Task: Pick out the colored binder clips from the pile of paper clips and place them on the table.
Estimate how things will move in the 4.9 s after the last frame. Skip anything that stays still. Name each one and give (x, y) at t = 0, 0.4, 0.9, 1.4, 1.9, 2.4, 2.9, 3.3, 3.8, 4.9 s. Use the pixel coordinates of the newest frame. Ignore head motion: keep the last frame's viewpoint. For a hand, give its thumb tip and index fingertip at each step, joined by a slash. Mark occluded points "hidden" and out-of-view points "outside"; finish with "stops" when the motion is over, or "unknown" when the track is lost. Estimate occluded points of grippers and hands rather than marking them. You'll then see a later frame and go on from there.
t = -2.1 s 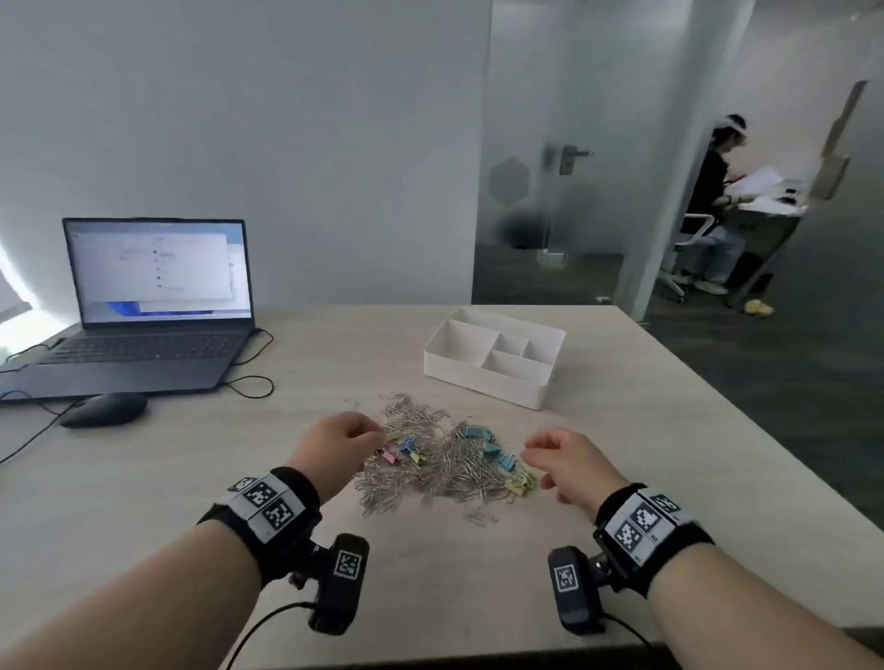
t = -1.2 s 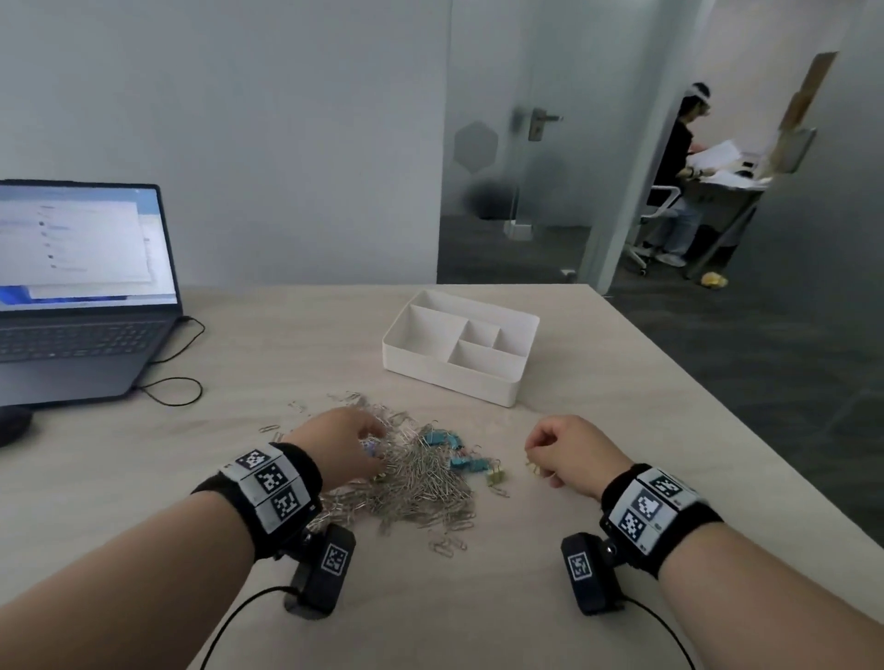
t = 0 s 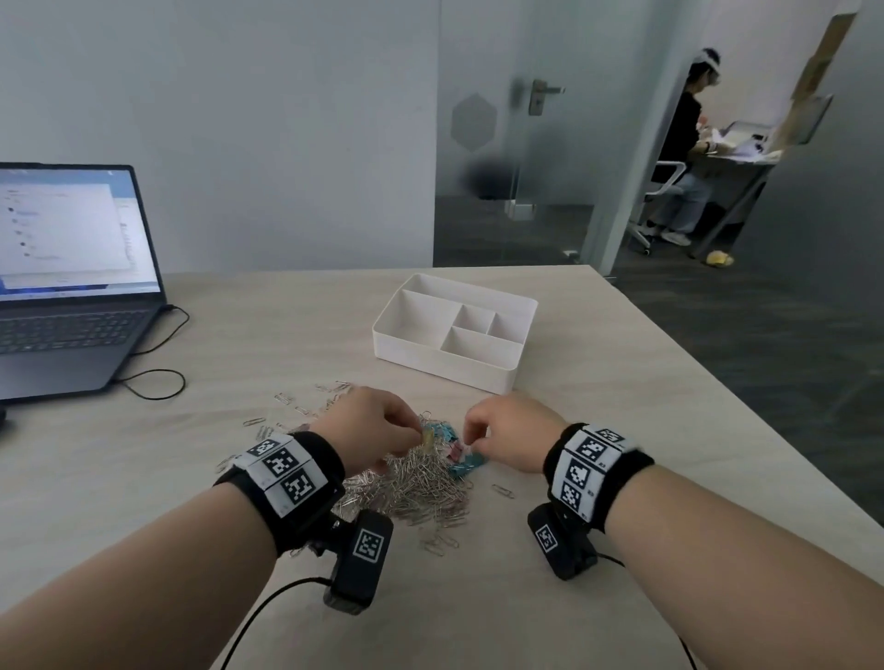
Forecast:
blue and yellow binder clips: (423, 439) (509, 478) (553, 493) hidden hidden hidden hidden hidden hidden hidden
teal binder clip: (472, 455) (554, 432) (557, 453) hidden hidden hidden hidden hidden hidden hidden
teal and pink binder clips: (457, 460) (457, 460) (457, 460) (457, 460) (453, 452) (461, 449) (469, 447) (467, 443) (494, 459) (554, 449)
left hand: (415, 438)/(421, 438) (498, 468)/(503, 470) (516, 458)/(525, 456) (415, 413)/(421, 386) (430, 420)/(436, 417) (455, 432)/(465, 421) (445, 426)/(447, 429) (444, 426)/(457, 424) (412, 416)/(432, 415) (444, 414)/(449, 417)
right hand: (476, 442)/(466, 442) (559, 426)/(558, 424) (550, 428)/(550, 427) (551, 475)/(543, 468) (457, 464)/(450, 439) (475, 450)/(469, 444) (474, 456)/(467, 439) (469, 459)/(455, 428) (496, 443)/(487, 446) (561, 400)/(552, 405)

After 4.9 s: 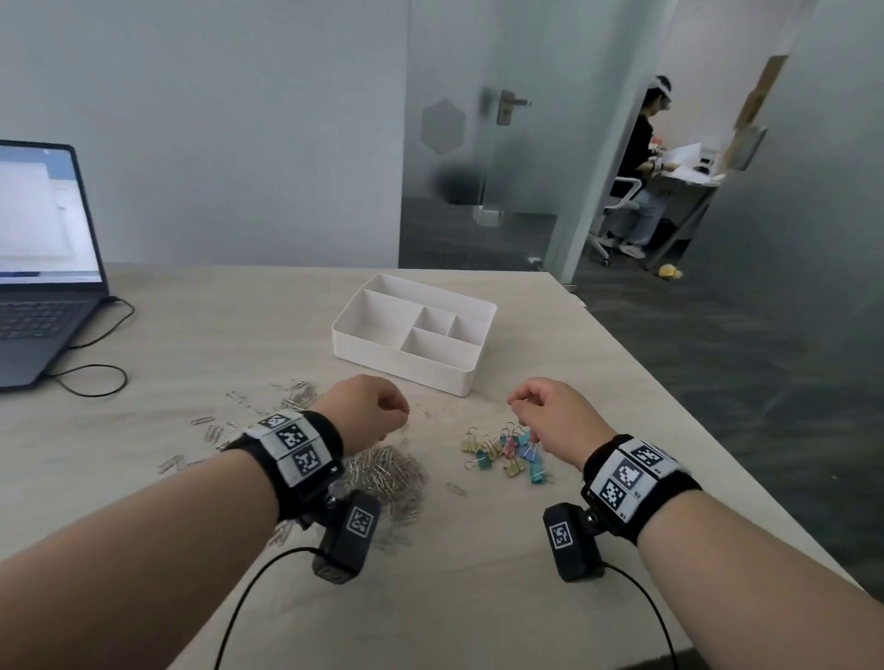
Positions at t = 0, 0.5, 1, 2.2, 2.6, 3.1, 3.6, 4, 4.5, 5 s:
pink binder clip: (272, 450) (272, 450) hidden (412, 413) (452, 401) (543, 416) (541, 464) hidden hidden hidden
left hand: (403, 414)/(407, 416) (183, 421)/(187, 407) (259, 438)/(273, 413) (293, 431)/(280, 428) (296, 430)/(295, 433) (439, 420)/(421, 424) (505, 465)/(494, 459) (388, 414)/(388, 422) (342, 423)/(340, 435) (333, 428)/(329, 439)
right hand: (517, 400)/(508, 405) (331, 426)/(335, 433) (274, 477)/(273, 439) (408, 402)/(410, 394) (449, 394)/(452, 385) (542, 410)/(540, 398) (549, 433)/(545, 433) (460, 430)/(460, 439) (492, 476)/(481, 468) (477, 511)/(476, 493)

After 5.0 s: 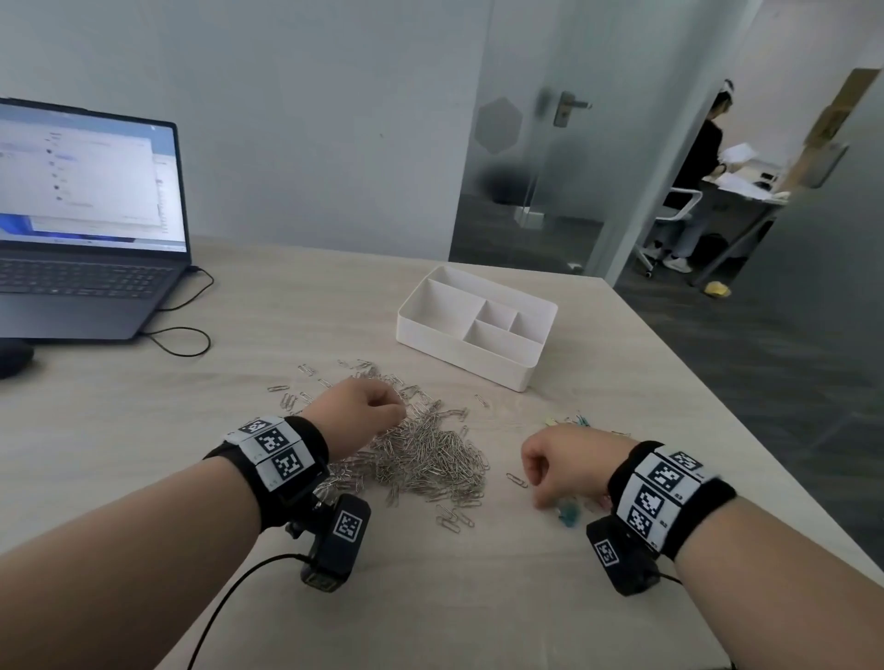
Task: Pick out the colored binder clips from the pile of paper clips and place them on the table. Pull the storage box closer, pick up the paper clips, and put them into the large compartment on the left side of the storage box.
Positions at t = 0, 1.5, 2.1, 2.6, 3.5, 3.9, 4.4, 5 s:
white compartment storage box: (477, 327) (476, 321) (462, 318) (381, 322) (379, 331) stops
pile of silver paper clips: (414, 453) (411, 449) (413, 455) (411, 470) (401, 460) (404, 460) (395, 458) (383, 467)
left hand: (405, 407)/(400, 416) (380, 404)/(369, 380) (413, 400)/(394, 373) (419, 460)/(423, 404) (388, 450)/(371, 395) (358, 445)/(333, 408) (353, 448)/(334, 395) (349, 548)/(350, 419)
right hand: (537, 501)/(536, 484) (488, 364)/(479, 365) (472, 355)/(472, 363) (402, 357)/(402, 361) (402, 365)/(404, 377) (472, 375)/(470, 397) (443, 394)/(427, 386) (411, 505)/(393, 414)

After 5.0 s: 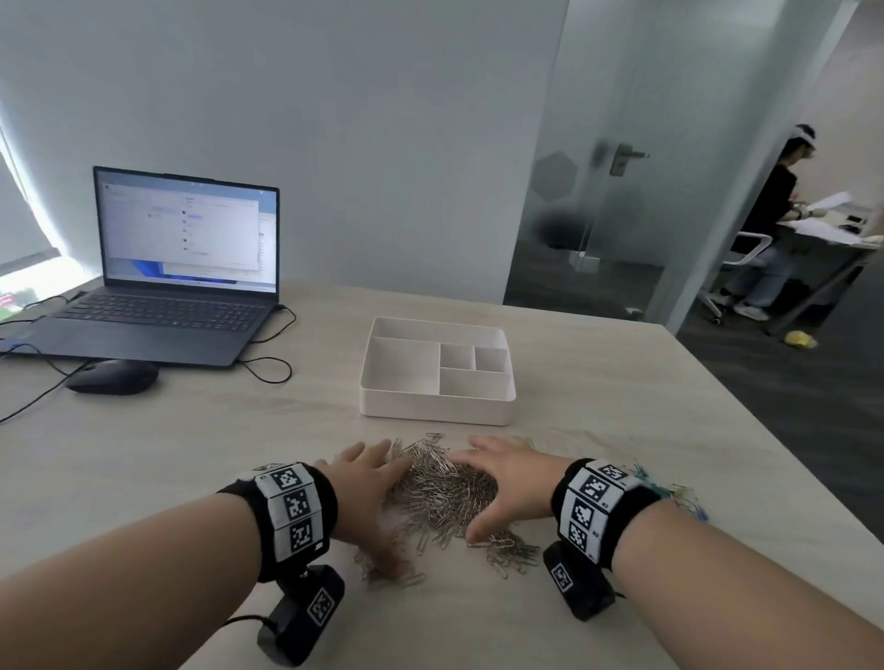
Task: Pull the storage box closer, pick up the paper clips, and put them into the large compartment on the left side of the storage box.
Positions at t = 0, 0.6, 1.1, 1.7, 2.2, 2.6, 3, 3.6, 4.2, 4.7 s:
bunch of silver paper clips: hidden hidden (409, 468) (394, 375) (399, 375) (404, 387) (416, 384) (395, 383) stops
bunch of silver paper clips: hidden hidden (448, 465) (429, 364) (415, 373) (417, 384) stops
left hand: (407, 572)/(411, 449) (423, 507)/(419, 450) (407, 459)/(408, 456) (397, 358)/(395, 361) (400, 350)/(401, 353) (409, 371)/(407, 372) (408, 381)/(407, 384) (417, 418)/(407, 421) (445, 530)/(447, 458) (423, 477)/(425, 469)
right hand: (465, 537)/(449, 448) (452, 497)/(447, 457) (450, 466)/(450, 462) (435, 371)/(436, 362) (416, 367)/(416, 363) (431, 360)/(428, 363) (516, 391)/(512, 398) (540, 444)/(534, 437) (435, 523)/(440, 466) (448, 479)/(445, 472)

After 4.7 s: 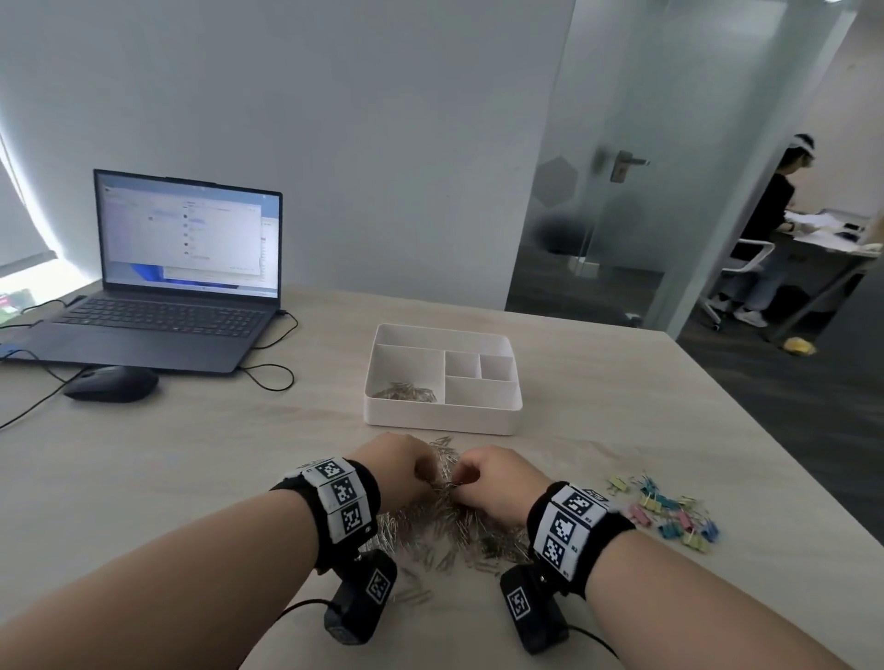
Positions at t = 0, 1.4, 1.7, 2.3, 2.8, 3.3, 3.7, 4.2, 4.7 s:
pile of silver paper clips: (442, 517) (422, 507) (422, 507) (437, 517) (444, 512) (428, 515) stops
bunch of silver paper clips: (445, 472) (406, 384) (406, 390) (406, 390) (406, 390) (406, 390) (406, 390) hidden hidden
bunch of silver paper clips: hidden hidden hidden hidden hidden (436, 481) (423, 450) (412, 377) (404, 381)
left hand: (431, 490)/(432, 481) (394, 364)/(397, 360) (398, 408)/(393, 414) (405, 585)/(399, 477) (437, 533)/(438, 487) (420, 491)/(421, 480) (405, 450)/(407, 450) (401, 357)/(401, 357) (398, 353)/(404, 347)
right hand: (456, 492)/(452, 484) (425, 372)/(425, 368) (444, 402)/(444, 412) (514, 586)/(497, 501) (459, 526)/(454, 489) (459, 486)/(451, 483) (446, 459)/(444, 453) (425, 371)/(425, 366) (410, 374)/(400, 366)

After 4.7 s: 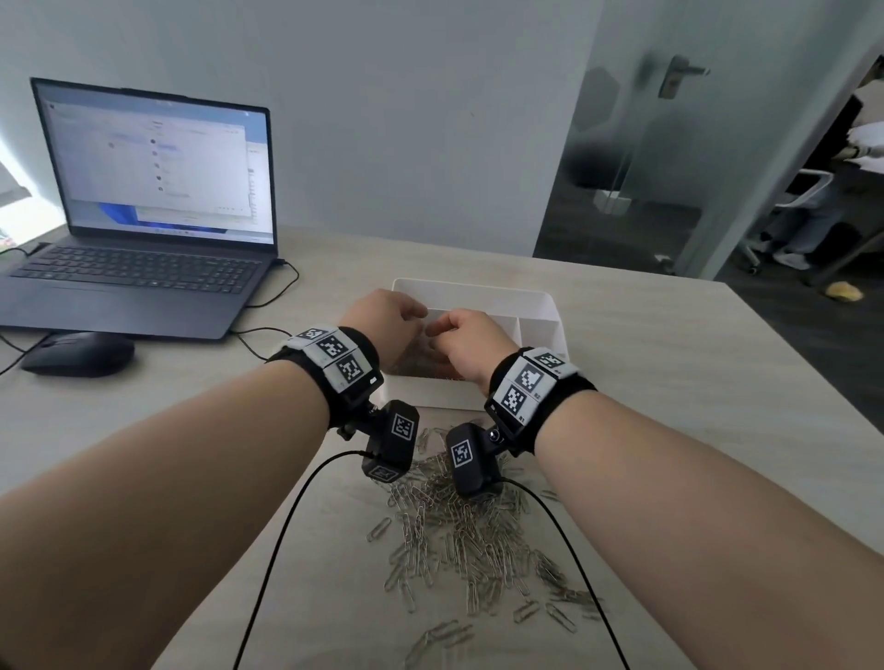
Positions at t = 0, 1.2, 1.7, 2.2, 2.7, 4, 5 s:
pile of silver paper clips: (463, 528) (463, 528) (482, 520) (485, 538) (471, 517) (496, 546) (478, 554)
left hand: (419, 318)/(426, 310) (410, 482)/(389, 417) (457, 509)/(443, 437) (491, 536)/(478, 451) (482, 516)/(454, 427) (477, 540)/(454, 453) (469, 627)/(414, 569)
right hand: (435, 345)/(421, 336) (567, 454)/(542, 449) (556, 469)/(518, 470) (475, 484)/(461, 447) (462, 450)/(450, 428) (537, 526)/(542, 482) (522, 612)/(541, 582)

